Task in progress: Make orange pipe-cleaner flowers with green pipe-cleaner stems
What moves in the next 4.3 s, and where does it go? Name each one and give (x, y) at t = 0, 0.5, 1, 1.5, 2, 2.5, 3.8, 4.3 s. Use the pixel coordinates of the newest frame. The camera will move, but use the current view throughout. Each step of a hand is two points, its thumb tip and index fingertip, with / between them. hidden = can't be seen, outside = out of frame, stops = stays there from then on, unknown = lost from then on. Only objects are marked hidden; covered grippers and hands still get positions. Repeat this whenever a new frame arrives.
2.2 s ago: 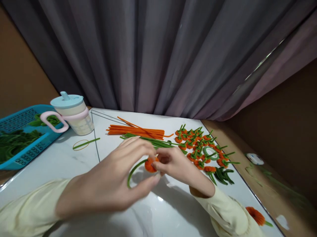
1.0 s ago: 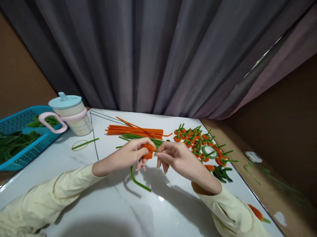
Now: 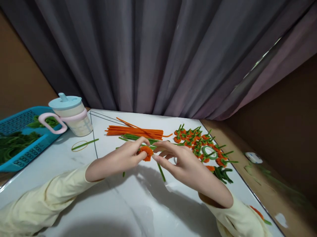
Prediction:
orange pipe-cleaner flower head: (147, 153) (154, 154) (152, 155) (152, 153) (152, 155) (153, 155) (154, 157) (148, 190)
green pipe-cleaner stem: (136, 156) (137, 169) (140, 155) (140, 155) (138, 156) (142, 154) (170, 172) (163, 212)
left hand: (146, 150)/(151, 148) (157, 150)/(154, 164) (154, 154)/(155, 154) (148, 152)/(156, 152) (147, 154)/(155, 154) (152, 153)/(154, 149) (145, 144)/(151, 139) (137, 179)/(137, 186)
right hand: (154, 157)/(150, 148) (155, 153)/(153, 152) (159, 158)/(154, 150) (159, 156)/(161, 149) (165, 159)/(160, 153) (154, 156)/(151, 150) (156, 157)/(154, 157) (151, 191)/(148, 189)

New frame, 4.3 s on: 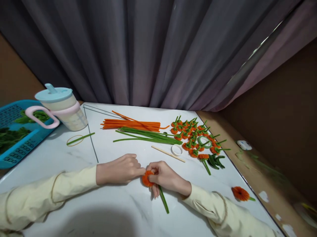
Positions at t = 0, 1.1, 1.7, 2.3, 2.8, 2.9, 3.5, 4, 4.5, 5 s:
orange pipe-cleaner flower head: (147, 178) (148, 172) (145, 169) (147, 171) (149, 169) (149, 169) (153, 166) (150, 169) (151, 170) (151, 172)
green pipe-cleaner stem: (162, 196) (167, 191) (154, 168) (155, 167) (167, 185) (167, 184) (145, 159) (133, 190) (127, 191) (123, 191)
left hand: (137, 169)/(136, 175) (136, 162)/(134, 167) (129, 170)/(138, 174) (138, 169)/(139, 175) (129, 166)/(137, 171) (128, 166)/(136, 170) (128, 157)/(134, 161) (146, 169)/(145, 174) (154, 166)/(151, 172) (152, 165)/(150, 170)
right hand: (151, 179)/(147, 178) (151, 174)/(149, 175) (149, 169)/(149, 173) (145, 169)/(145, 170) (149, 168)/(148, 168) (149, 168)/(148, 168) (153, 166)/(152, 168) (148, 167)/(147, 169) (153, 169)/(151, 172) (152, 169)/(151, 170)

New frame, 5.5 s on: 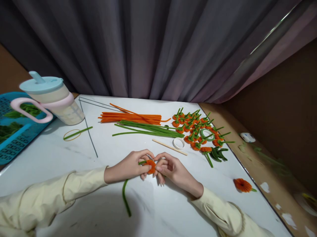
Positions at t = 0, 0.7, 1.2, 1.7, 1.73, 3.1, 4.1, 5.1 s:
left hand: (153, 168)/(156, 163) (151, 166)/(155, 168) (148, 168)/(150, 175) (149, 169)/(151, 173) (149, 169)/(151, 173) (153, 167)/(153, 165) (156, 160)/(150, 162) (156, 173)/(158, 167)
right hand: (156, 165)/(155, 162) (156, 166)/(163, 163) (153, 170)/(160, 167) (155, 170)/(164, 169) (155, 170)/(164, 169) (153, 177)/(156, 169) (157, 173)/(160, 169) (163, 175)/(156, 175)

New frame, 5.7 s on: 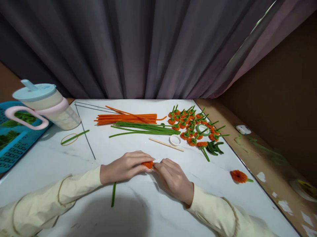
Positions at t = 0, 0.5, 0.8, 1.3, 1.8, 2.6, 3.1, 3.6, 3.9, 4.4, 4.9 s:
green pipe-cleaner stem: (114, 187) (117, 191) (120, 189) (121, 192) (119, 188) (112, 186) (122, 182) (124, 183) (120, 186) (118, 189) (118, 183)
left hand: (149, 169)/(156, 163) (149, 167)/(156, 163) (147, 163)/(156, 159) (150, 170)/(153, 169) (142, 166)/(148, 172) (143, 166)/(148, 171) (149, 161)/(150, 161) (150, 164)/(150, 164) (149, 170)/(151, 170) (144, 165)/(149, 169) (143, 162)/(148, 163)
right hand: (156, 170)/(151, 169) (157, 171)/(151, 168) (154, 164)/(150, 169) (154, 170)/(151, 174) (153, 169)/(150, 173) (152, 168)/(146, 169) (152, 168)/(150, 175) (154, 172)/(151, 178) (152, 174)/(151, 178) (151, 170)/(149, 175) (151, 167)/(148, 169)

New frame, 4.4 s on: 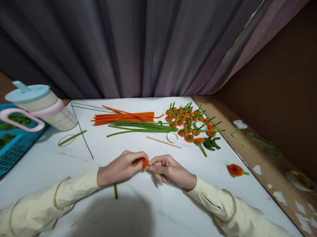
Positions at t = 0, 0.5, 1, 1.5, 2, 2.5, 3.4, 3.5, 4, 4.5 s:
orange pipe-cleaner flower head: (143, 163) (141, 160) (146, 164) (146, 165) (147, 165) (146, 140) (146, 145) stops
green pipe-cleaner stem: (115, 187) (116, 181) (120, 184) (124, 181) (127, 186) (146, 124) (154, 152) (155, 149) (156, 145) (155, 146)
left hand: (141, 163)/(147, 167) (140, 160)/(145, 161) (151, 163)/(149, 162) (149, 158)/(149, 161) (149, 159)/(149, 161) (150, 135)/(149, 135) (149, 141)/(150, 151) (149, 141)/(149, 151) (147, 148)/(154, 149) (147, 148)/(151, 149)
right hand: (148, 167)/(146, 172) (147, 164)/(146, 166) (149, 168)/(150, 173) (153, 166)/(151, 168) (150, 167)/(150, 169) (155, 150)/(146, 151) (156, 147)/(147, 151) (156, 146)/(147, 150) (153, 144)/(149, 148) (152, 146)/(149, 148)

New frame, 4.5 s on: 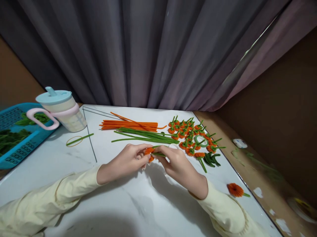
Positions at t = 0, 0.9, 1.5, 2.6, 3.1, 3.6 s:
orange pipe-cleaner flower head: (149, 153) (151, 150) (151, 149) (155, 152) (154, 148) (151, 150)
green pipe-cleaner stem: (158, 155) (150, 140) (149, 130) (153, 141) (156, 137) (136, 169)
left hand: (151, 156)/(154, 157) (152, 148)/(153, 151) (153, 147)/(156, 149) (157, 153)/(155, 158) (154, 146)/(150, 153) (154, 152)/(153, 154)
right hand: (156, 155)/(153, 156) (155, 154)/(153, 155) (155, 152)/(155, 157) (161, 158)/(160, 164) (158, 156)/(159, 160) (161, 150)/(162, 153)

